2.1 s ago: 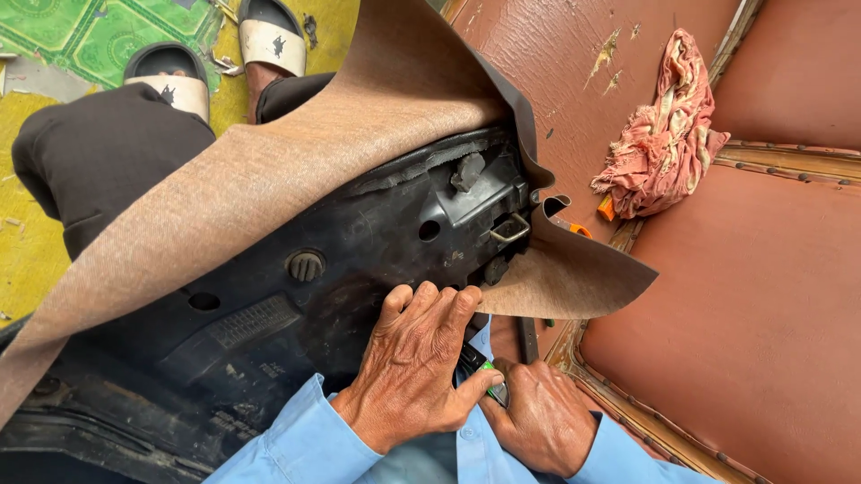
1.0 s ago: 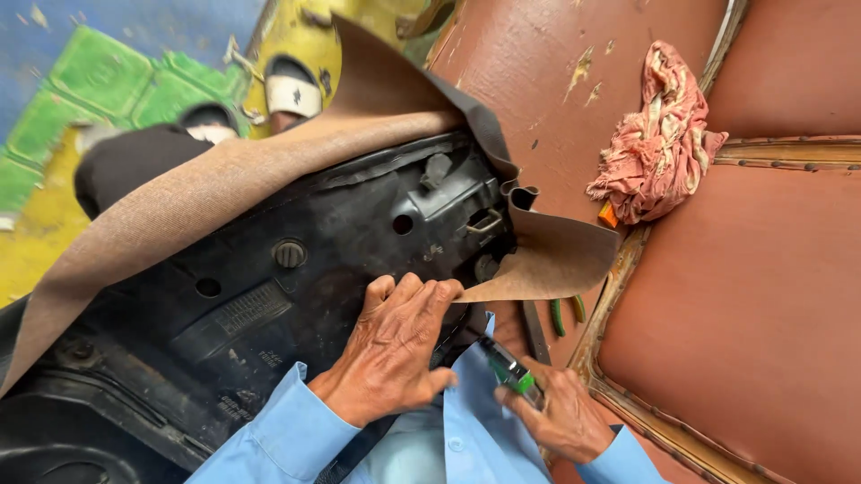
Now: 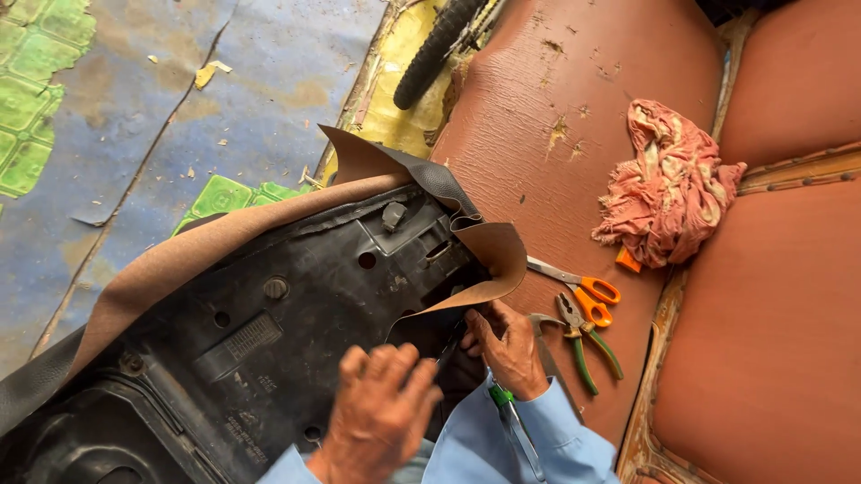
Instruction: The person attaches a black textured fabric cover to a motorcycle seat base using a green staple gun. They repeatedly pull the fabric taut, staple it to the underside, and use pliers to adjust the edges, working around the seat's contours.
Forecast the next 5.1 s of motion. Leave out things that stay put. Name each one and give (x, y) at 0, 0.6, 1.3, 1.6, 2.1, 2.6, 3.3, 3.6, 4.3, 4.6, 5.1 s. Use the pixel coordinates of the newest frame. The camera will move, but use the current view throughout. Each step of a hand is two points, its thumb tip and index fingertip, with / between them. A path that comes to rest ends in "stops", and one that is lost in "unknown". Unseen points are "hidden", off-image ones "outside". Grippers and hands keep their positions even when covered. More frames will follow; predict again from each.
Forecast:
motorcycle seat with black cover: (235, 356) (243, 360) (298, 363) (325, 360) (323, 365) (290, 403) (260, 435) (254, 429) (270, 417) (264, 424) (268, 428)
left hand: (432, 396)/(428, 362) (370, 455)/(363, 419) (186, 395)/(192, 386) (81, 383)/(96, 378) (208, 318)/(213, 311) (294, 324)/(232, 277) (287, 309)/(228, 279) (280, 303)/(228, 277) (221, 267)/(238, 294) (228, 259)/(242, 307) (192, 246)/(261, 295)
right hand: (470, 314)/(467, 314) (496, 286)/(507, 245) (545, 225)/(553, 190) (538, 172)/(546, 144) (488, 201)/(496, 166) (376, 340)/(368, 264) (353, 366)/(327, 290) (315, 440)/(296, 348) (352, 343)/(347, 267) (324, 372)/(302, 296) (318, 349)/(291, 289)

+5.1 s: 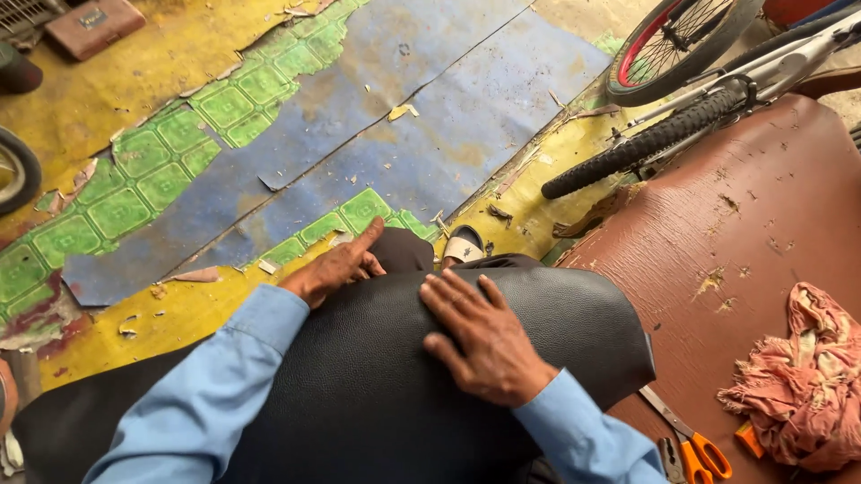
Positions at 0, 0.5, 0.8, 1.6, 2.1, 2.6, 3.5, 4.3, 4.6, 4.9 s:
motorcycle seat with black cover: (350, 383) (357, 373) (354, 377) (347, 374) (351, 366) (354, 361) (362, 357) (352, 373) (321, 355) (327, 354)
left hand: (376, 219)/(384, 281) (259, 226)/(269, 238) (65, 343)/(88, 356) (77, 399)/(75, 414) (69, 380)/(64, 412) (77, 371)/(66, 394) (112, 374)/(95, 383) unknown
right hand: (431, 338)/(432, 283) (485, 261)/(483, 247) (555, 262)/(557, 240) (585, 265)/(596, 244) (496, 326)/(516, 269) (339, 429)/(344, 347) (744, 300)/(729, 303) (679, 392)/(677, 379) (599, 451)/(599, 412) (460, 481)/(437, 417)

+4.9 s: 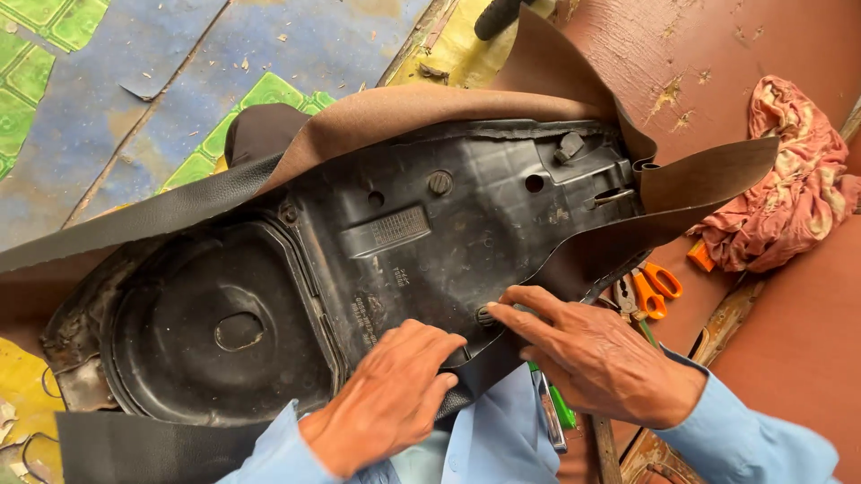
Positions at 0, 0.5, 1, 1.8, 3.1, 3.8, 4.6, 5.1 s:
motorcycle seat with black cover: (350, 269) (351, 264) (344, 264) (356, 265) (353, 269) (362, 251) (368, 256) (361, 262)
green staple gun: (554, 407) (554, 407) (554, 407) (554, 407) (554, 407) (554, 407) (571, 379) (585, 356)
left hand: (456, 380)/(465, 336) (456, 376)/(445, 366) (456, 369)/(446, 365) (458, 370)/(447, 359) (446, 371)/(472, 336) (510, 350)/(490, 295) (503, 346)/(503, 341) (505, 347)/(504, 339)
right hand: (525, 354)/(489, 303) (491, 341)/(493, 332) (492, 342)/(480, 332) (517, 356)/(518, 345) (499, 366)/(491, 350) (572, 365)/(579, 350) (562, 425)/(560, 400) (591, 415)/(578, 393)

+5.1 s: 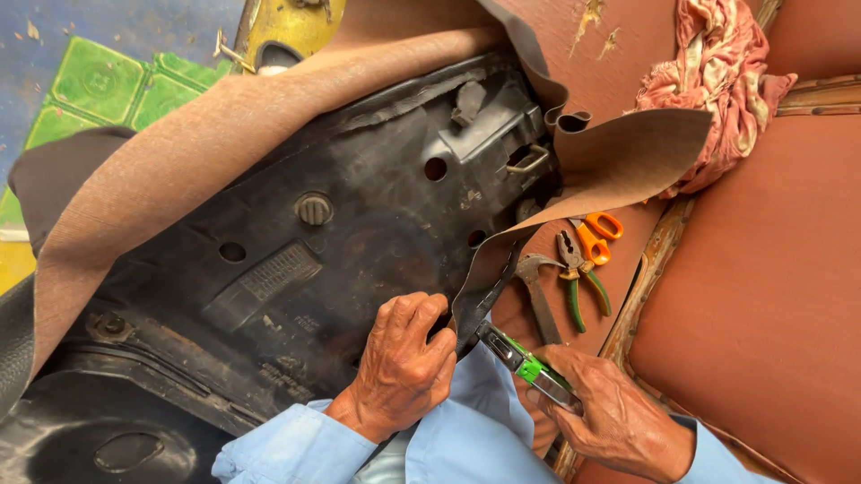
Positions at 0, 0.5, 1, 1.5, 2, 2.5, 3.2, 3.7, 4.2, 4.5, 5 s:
motorcycle seat with black cover: (249, 302) (252, 301) (268, 308) (302, 314) (303, 317) (265, 313) (249, 310) (262, 304) (259, 301) (267, 298) (271, 298)
green staple gun: (531, 368) (512, 343) (489, 317) (481, 302) (498, 310) (540, 372) (527, 391) (527, 393) (520, 376) (516, 364) (541, 360)
left hand: (447, 348)/(444, 343) (454, 343)/(452, 335) (452, 336)/(454, 322) (459, 326)/(452, 321) (455, 321)/(452, 313) (446, 347)/(449, 345) (461, 394)/(420, 366) (448, 358)/(440, 352) (441, 351)/(434, 350) (442, 348)/(431, 347) (436, 349)/(468, 314)
right hand: (548, 399)/(532, 378) (530, 379)/(539, 361) (527, 364)/(538, 349) (520, 354)/(532, 338) (538, 354)/(539, 349) (553, 402)/(549, 379) (514, 401)/(539, 391) (521, 420)/(536, 389) (507, 395)/(532, 394) (511, 386)/(520, 388) (539, 391)/(556, 383)

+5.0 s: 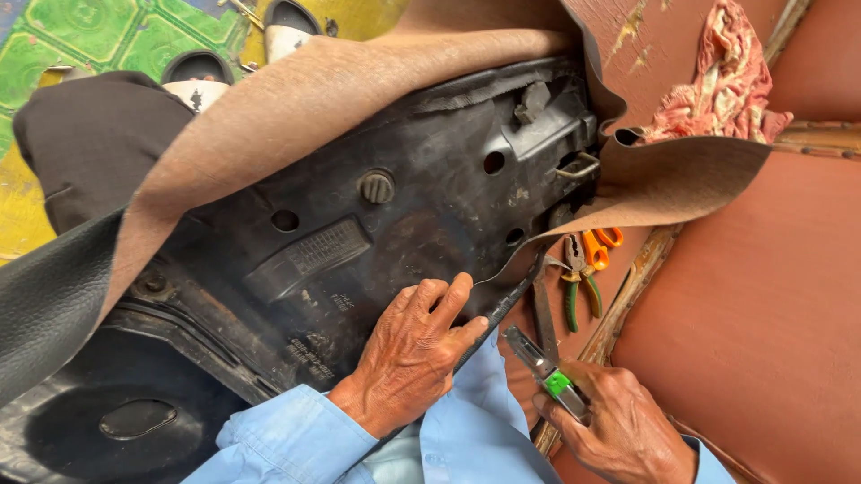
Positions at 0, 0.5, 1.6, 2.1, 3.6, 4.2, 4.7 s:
motorcycle seat with black cover: (282, 276) (291, 279) (324, 290) (325, 293) (288, 291) (268, 277) (270, 266)
green staple gun: (552, 378) (528, 365) (503, 321) (503, 327) (561, 420) stops
left hand: (444, 350)/(482, 320) (451, 339)/(478, 313) (458, 335)/(460, 304) (450, 329)/(463, 290) (446, 353)/(455, 329) (412, 389)/(408, 385) (402, 381)/(414, 381)
right hand: (538, 404)/(553, 397) (519, 387)/(531, 393) (527, 376)/(543, 364) (526, 379)/(544, 374) (525, 387)/(538, 355) (434, 407)/(436, 397) (424, 408)/(414, 394)

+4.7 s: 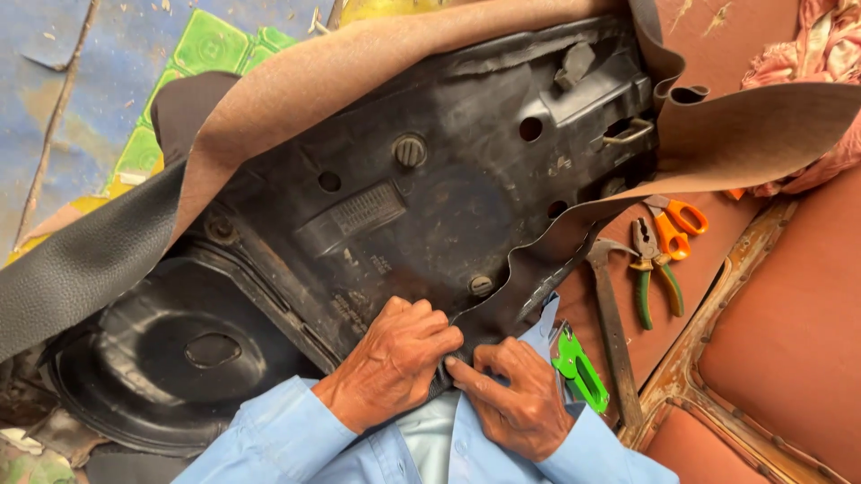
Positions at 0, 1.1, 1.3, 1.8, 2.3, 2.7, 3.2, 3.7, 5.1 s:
left hand: (439, 353)/(450, 352) (446, 347)/(464, 343) (445, 349)/(461, 343) (441, 343)/(454, 336) (444, 345)/(450, 335) (444, 330)/(446, 333) (430, 348)/(440, 344) (441, 360)/(430, 364) (469, 326)/(463, 315)
right hand: (463, 385)/(450, 365) (504, 352)/(482, 343) (504, 358)/(473, 351) (493, 357)/(467, 349) (497, 362)/(466, 344) (493, 357)/(465, 342) (490, 363)/(463, 341) (492, 363)/(460, 344) (496, 368)/(488, 355)

